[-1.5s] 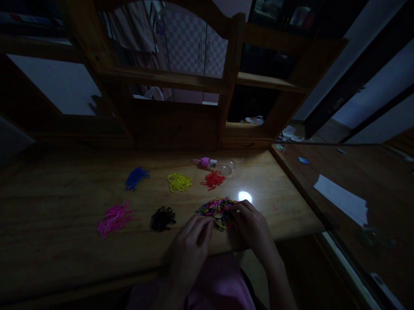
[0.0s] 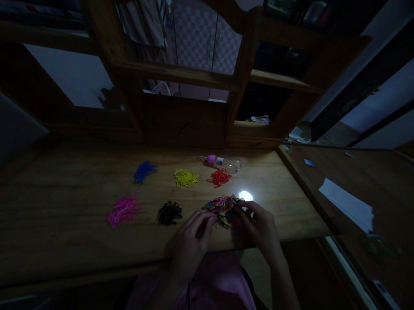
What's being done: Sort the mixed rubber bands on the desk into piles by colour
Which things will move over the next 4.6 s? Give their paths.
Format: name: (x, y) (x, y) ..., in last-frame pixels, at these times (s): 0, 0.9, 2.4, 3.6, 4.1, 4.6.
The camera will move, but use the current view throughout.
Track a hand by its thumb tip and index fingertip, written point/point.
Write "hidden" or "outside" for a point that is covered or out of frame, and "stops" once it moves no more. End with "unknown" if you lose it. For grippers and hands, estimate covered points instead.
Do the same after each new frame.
left hand: (212, 221)/(216, 221) (223, 208)/(225, 207) (219, 203)/(219, 203) (224, 208)/(225, 204) (226, 207)/(226, 202) (224, 209)/(229, 202)
right hand: (240, 209)/(237, 206) (234, 214)/(230, 210) (255, 215)/(253, 211) (232, 210)/(229, 206) (230, 212)/(227, 200) (236, 210)/(234, 205)

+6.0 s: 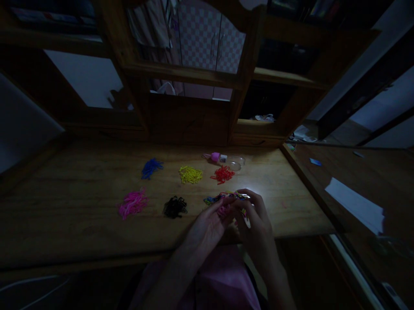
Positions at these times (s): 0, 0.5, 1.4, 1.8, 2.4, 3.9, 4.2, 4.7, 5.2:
small bunch of pink rubber bands: (223, 210) (218, 219) (110, 205) hidden hidden hidden hidden hidden hidden
left hand: (224, 202)/(230, 197) (216, 202)/(218, 203) (84, 201)/(109, 191) (161, 204)/(165, 197) (169, 213)/(170, 211) (109, 211)/(113, 207) (109, 210)/(113, 207) (108, 210)/(112, 208) (106, 210)/(111, 207)
right hand: (238, 209)/(232, 205) (253, 211)/(246, 208) (251, 211)/(250, 208) (241, 210)/(240, 211) (237, 214)/(245, 200) (240, 207)/(236, 205) (235, 204)/(223, 195) (232, 199)/(226, 200) (229, 194)/(223, 192)

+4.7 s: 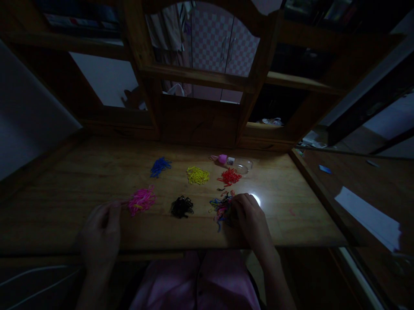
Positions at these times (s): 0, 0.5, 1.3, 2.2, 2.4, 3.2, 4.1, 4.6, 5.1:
left hand: (119, 206)/(122, 204) (117, 206)/(121, 203) (115, 207)/(121, 204) (180, 205)/(186, 206) stops
right hand: (239, 202)/(233, 203) (237, 197)/(230, 194) (238, 186)/(236, 186) (235, 186)/(235, 185) (232, 191)/(232, 189) (231, 192)/(227, 194) (238, 194)/(233, 191) (252, 214)/(248, 213) (249, 210)/(249, 211)

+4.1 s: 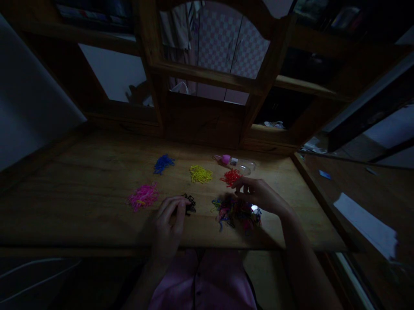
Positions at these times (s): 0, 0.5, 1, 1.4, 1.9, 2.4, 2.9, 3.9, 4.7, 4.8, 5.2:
small bunch of black rubber bands: hidden hidden (252, 207) (251, 204) (239, 204) (245, 204) (235, 211) (140, 207) (168, 204) hidden hidden
left hand: (183, 204)/(189, 205) (183, 204)/(190, 204) (184, 204)/(190, 204) (191, 207)/(200, 205) (228, 211)/(236, 202) (234, 205)/(239, 191) (233, 205)/(242, 202) (147, 216)/(167, 199) (164, 206)/(175, 182) (168, 203)/(179, 182) (137, 203)/(136, 198)
right hand: (241, 195)/(236, 191) (254, 216)/(250, 214) (251, 212)/(251, 213) (252, 205)/(253, 208) (243, 204)/(244, 207) (249, 203)/(247, 206) (238, 211)/(238, 209) (260, 204)/(258, 202) (263, 200)/(263, 192) stops

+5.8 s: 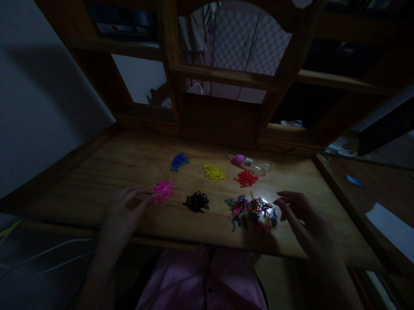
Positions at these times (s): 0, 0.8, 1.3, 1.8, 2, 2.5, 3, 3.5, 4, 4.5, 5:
yellow rubber band: (156, 195) (212, 166) hidden hidden hidden hidden hidden hidden hidden hidden hidden
small bunch of black rubber bands: hidden hidden hidden hidden hidden hidden (225, 213) (244, 211) (250, 213) (252, 219) (253, 223)
left hand: (154, 197)/(152, 196) (212, 165)/(215, 163) (236, 219)/(245, 218) (239, 216)/(240, 218) (238, 210)/(235, 211) (230, 214)/(236, 209) (225, 210)/(233, 205) (242, 205)/(252, 202) (248, 203)/(256, 201) (252, 212)/(257, 206) (256, 212)/(261, 206)
right hand: (281, 203)/(279, 197) (309, 220)/(304, 216) (280, 224)/(274, 219) (250, 229)/(247, 227) (263, 225)/(261, 225) (258, 221)/(253, 215) (265, 212)/(265, 211) (266, 209)/(266, 206) (271, 213)/(267, 201) (265, 211)/(259, 207) (267, 212)/(263, 209)

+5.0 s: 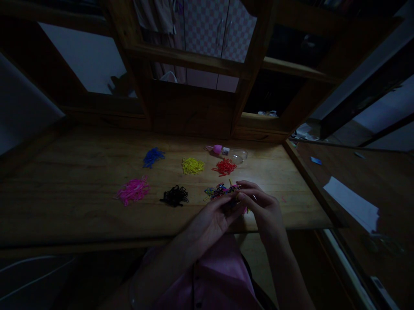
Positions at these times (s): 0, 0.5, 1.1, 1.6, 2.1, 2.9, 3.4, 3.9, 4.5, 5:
small bunch of black rubber bands: (228, 207) (229, 207) (226, 204) (225, 206) (224, 211) (200, 216) (170, 195) hidden hidden hidden
blue rubber band: hidden hidden (230, 204) (227, 206) (230, 210) (247, 207) (233, 200) (215, 185) (153, 150) hidden
left hand: (232, 197)/(236, 190) (229, 195)/(240, 193) (224, 191)/(237, 187) (229, 194)/(237, 190) (229, 196)/(235, 193) (209, 196)/(196, 214) (150, 184)/(177, 184) (154, 208)/(169, 205) (151, 208)/(162, 208) (150, 208)/(163, 209)
right hand: (241, 195)/(237, 193) (252, 190)/(250, 190) (240, 210)/(231, 205) (237, 214)/(226, 200) (238, 213)/(229, 205) (251, 213)/(250, 209) (239, 204)/(237, 203) (217, 183)/(216, 187) (154, 149)/(154, 149) (170, 154)/(166, 154)

